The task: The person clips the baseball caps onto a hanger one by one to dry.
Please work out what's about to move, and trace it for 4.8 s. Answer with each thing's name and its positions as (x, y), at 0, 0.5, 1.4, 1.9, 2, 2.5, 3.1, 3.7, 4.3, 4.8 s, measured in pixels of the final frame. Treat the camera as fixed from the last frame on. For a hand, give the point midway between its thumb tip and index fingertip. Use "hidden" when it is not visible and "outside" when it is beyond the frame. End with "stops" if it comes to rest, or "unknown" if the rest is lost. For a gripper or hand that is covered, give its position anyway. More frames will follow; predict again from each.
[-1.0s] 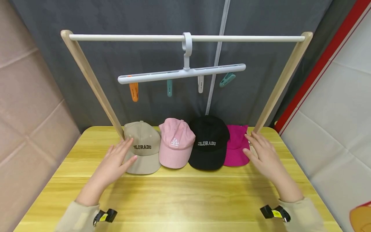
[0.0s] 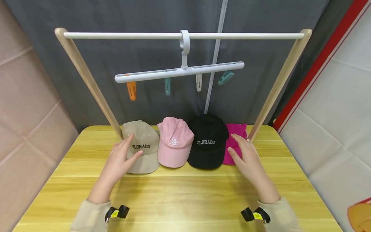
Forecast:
left hand: (136, 144) (139, 143) (148, 148) (148, 147) (149, 147) (151, 147) (155, 148) stops
right hand: (230, 144) (221, 143) (208, 148) (203, 150) (202, 150) (200, 151) (196, 152) (194, 151) (191, 150) (191, 150)

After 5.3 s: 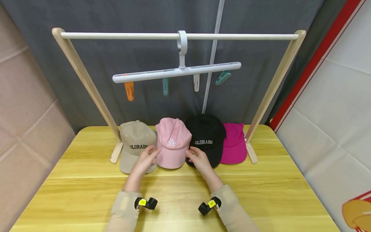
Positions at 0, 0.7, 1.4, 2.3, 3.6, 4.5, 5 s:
left hand: (155, 148) (156, 152) (156, 154) (159, 155) (160, 157) (161, 154) (161, 153)

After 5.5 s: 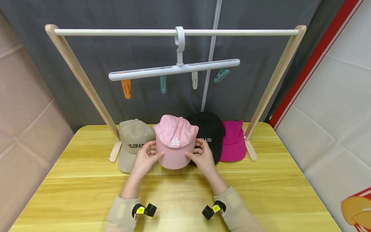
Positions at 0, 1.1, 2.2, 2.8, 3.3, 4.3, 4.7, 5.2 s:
light pink LA baseball cap: (175, 141) (175, 139) (174, 135) (173, 134) (173, 134) (172, 134) stops
left hand: (160, 148) (158, 146) (155, 141) (155, 139) (155, 139) (154, 138) stops
right hand: (190, 147) (190, 144) (191, 141) (190, 139) (191, 139) (198, 125) (195, 119) (190, 110)

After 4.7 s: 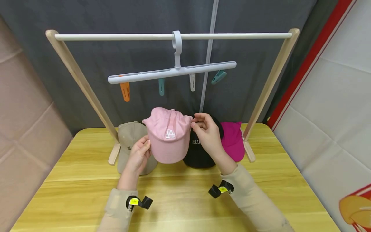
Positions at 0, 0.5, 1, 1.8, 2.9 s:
right hand: (193, 120) (188, 111) (182, 103) (174, 91) (165, 82)

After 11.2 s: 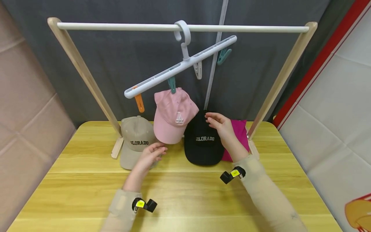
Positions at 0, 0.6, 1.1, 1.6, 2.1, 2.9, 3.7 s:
left hand: (164, 148) (171, 149) (173, 149) (176, 148) (181, 148) (186, 147) (186, 146)
right hand: (208, 116) (221, 124) (228, 131) (232, 136) (232, 141) (229, 145) (229, 146)

